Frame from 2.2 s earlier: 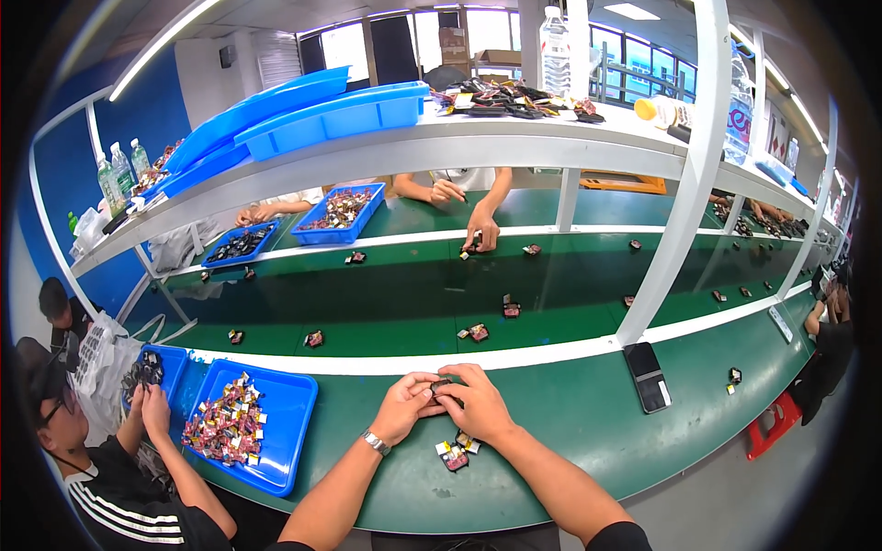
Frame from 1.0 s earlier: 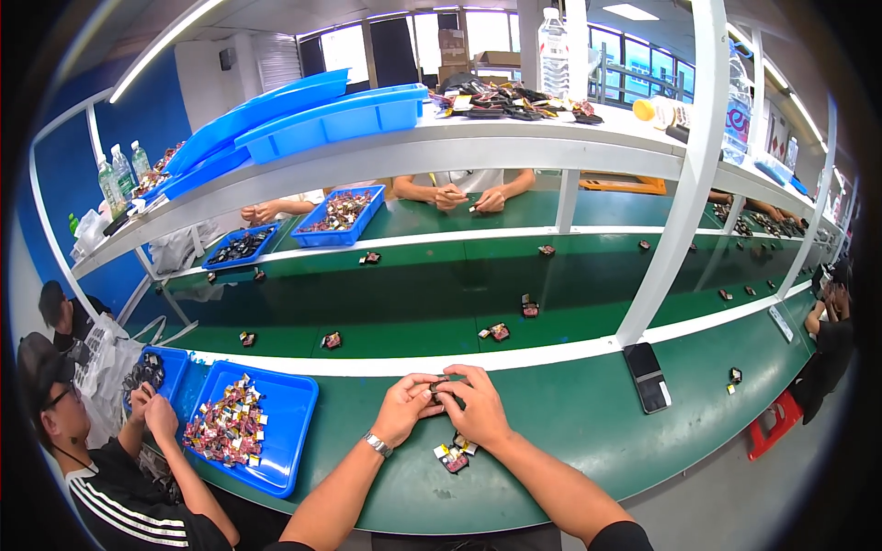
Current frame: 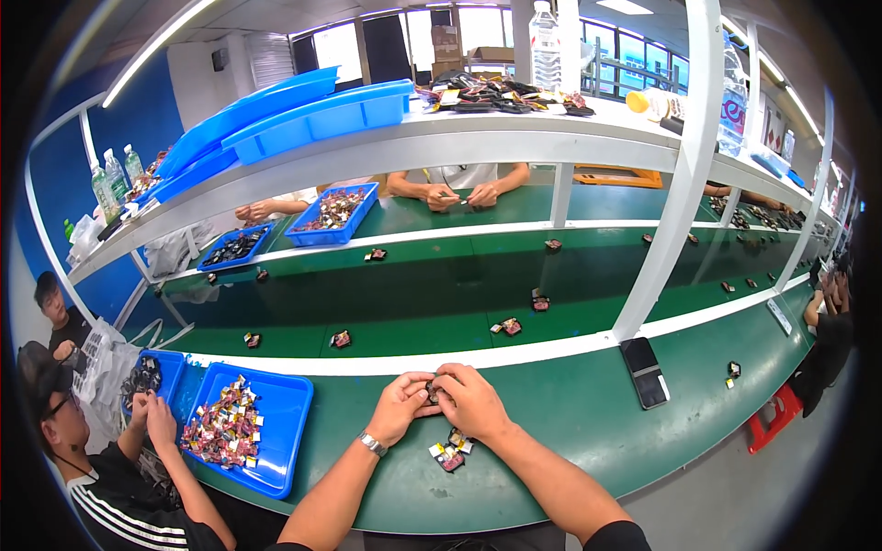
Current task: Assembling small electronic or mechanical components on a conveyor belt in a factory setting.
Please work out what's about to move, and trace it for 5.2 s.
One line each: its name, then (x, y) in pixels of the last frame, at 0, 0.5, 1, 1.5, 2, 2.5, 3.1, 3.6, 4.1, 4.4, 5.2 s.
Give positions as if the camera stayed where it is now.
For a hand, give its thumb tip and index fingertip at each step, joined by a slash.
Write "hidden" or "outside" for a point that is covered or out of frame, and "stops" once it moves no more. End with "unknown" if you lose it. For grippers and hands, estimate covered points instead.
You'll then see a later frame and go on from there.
small black housing with red circuit board: (433, 391) (513, 372) (597, 352) stops
small black housing with red circuit board: (540, 302) (540, 302) (550, 299) (503, 330) (434, 401) (436, 392) (441, 398) (442, 395) (434, 395) stops
right hand: (442, 393)/(441, 386) (515, 366)/(521, 362) (555, 309)/(570, 299) (499, 349)/(502, 318) (450, 405)/(437, 378) (450, 403)/(448, 396) (447, 409)/(444, 402) (441, 405)/(439, 398) (435, 407)/(430, 395) stops

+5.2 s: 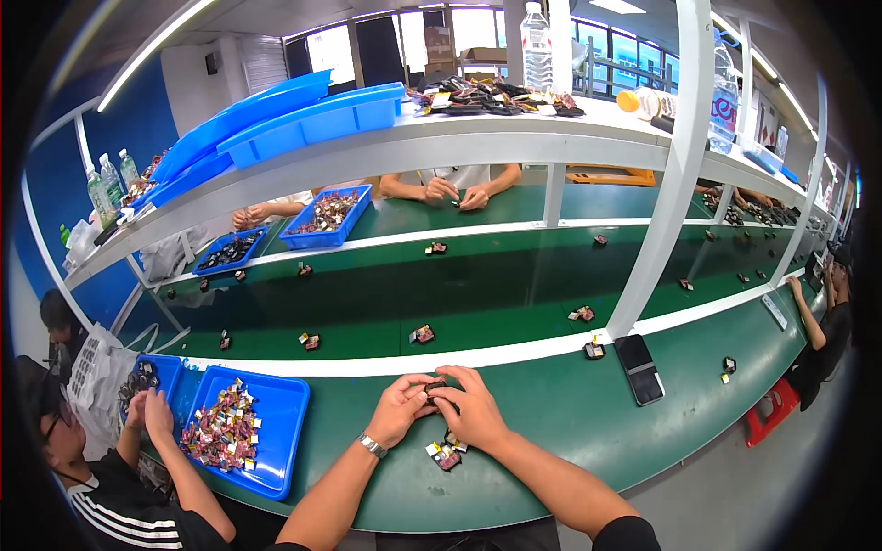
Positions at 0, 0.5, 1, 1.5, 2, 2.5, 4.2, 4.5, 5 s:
small black housing with red circuit board: (436, 388) (421, 392) (436, 391) (497, 334) (517, 323) stops
small black housing with red circuit board: (584, 314) (584, 314) (584, 314) (584, 314) hidden hidden (423, 401) (426, 394) (436, 403)
right hand: (439, 403)/(432, 390) (438, 397)/(437, 388) (442, 399)/(440, 390) (498, 328)/(501, 320) (596, 302)/(599, 301) (606, 294)/(608, 293) (451, 398)/(448, 391) stops

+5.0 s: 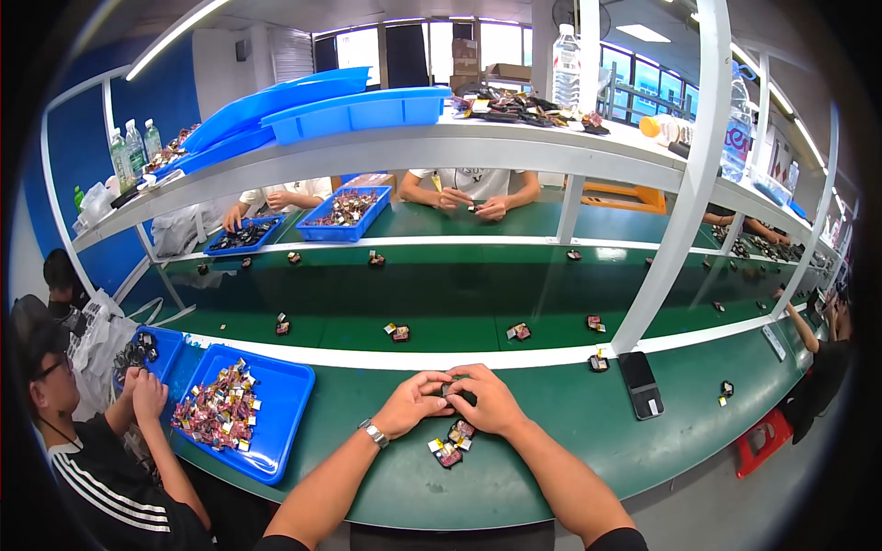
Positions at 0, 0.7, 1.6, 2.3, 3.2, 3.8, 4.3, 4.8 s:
small black housing with red circuit board: (452, 390) (452, 393) (454, 392) (444, 391) (447, 397) (435, 341) (453, 344) (453, 344)
small black housing with red circuit board: (518, 332) (518, 332) (518, 332) (518, 332) (518, 332) hidden hidden (561, 324)
left hand: (442, 399)/(451, 381) (436, 392)/(444, 378) (439, 388)/(444, 378) (434, 387)/(439, 376) (440, 387)/(444, 378) (402, 332)/(405, 326) (378, 335)/(381, 326) (401, 379)/(407, 377)
right hand: (453, 399)/(454, 395) (449, 400)/(447, 394) (448, 397)/(444, 389) (444, 400)/(438, 388) (449, 390)/(450, 384) (561, 332)/(570, 319) (570, 321)/(574, 319) (561, 334)/(570, 319)

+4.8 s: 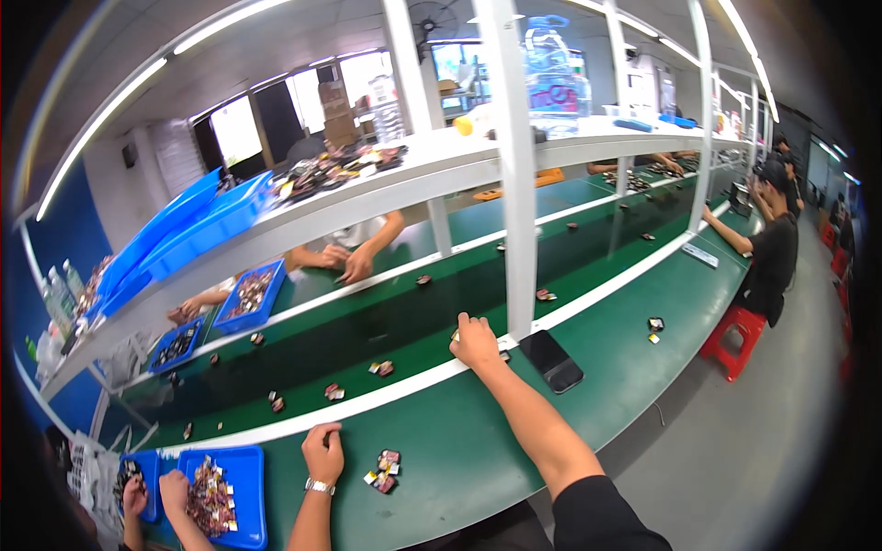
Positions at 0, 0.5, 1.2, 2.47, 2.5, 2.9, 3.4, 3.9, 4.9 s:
small black housing with red circuit board: (458, 335) (307, 451) (316, 449) (318, 446) (318, 447) (321, 445) (319, 443) stops
left hand: (331, 432)/(336, 428) (349, 424)/(364, 427) (365, 435)/(366, 415) (365, 441)/(363, 420) (364, 440)/(363, 420) (360, 437)/(363, 421) (356, 433)/(358, 421) stops
right hand: (463, 342)/(467, 326) (364, 441)/(344, 416) (373, 430)/(363, 420) (375, 439)/(371, 434) (375, 440)/(371, 435) (370, 439)/(369, 434) (366, 438)/(361, 432) stops

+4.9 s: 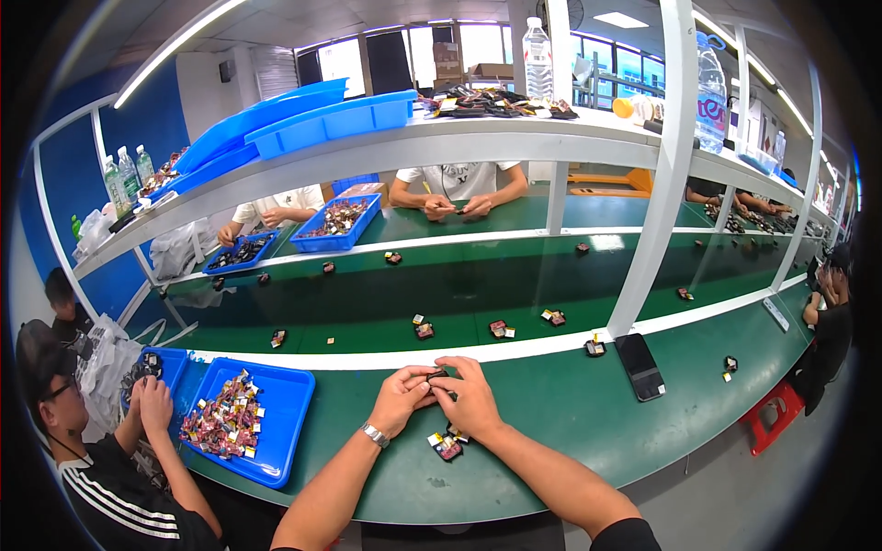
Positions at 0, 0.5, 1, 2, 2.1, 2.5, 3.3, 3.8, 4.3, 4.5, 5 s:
small black housing with red circuit board: (436, 379) (436, 376) (432, 374) (436, 377) (436, 377) (431, 375) (431, 376) (431, 376) (435, 379) (425, 380) (471, 369)
right hand: (438, 391)/(433, 382) (441, 392)/(437, 381) (440, 390)/(434, 380) (440, 390)/(434, 380) (442, 389)/(435, 380) (439, 390)/(431, 379) (437, 384)/(435, 376) (441, 386)/(436, 376) (444, 386)/(438, 375) (437, 387)/(431, 375) (470, 387)/(472, 366)

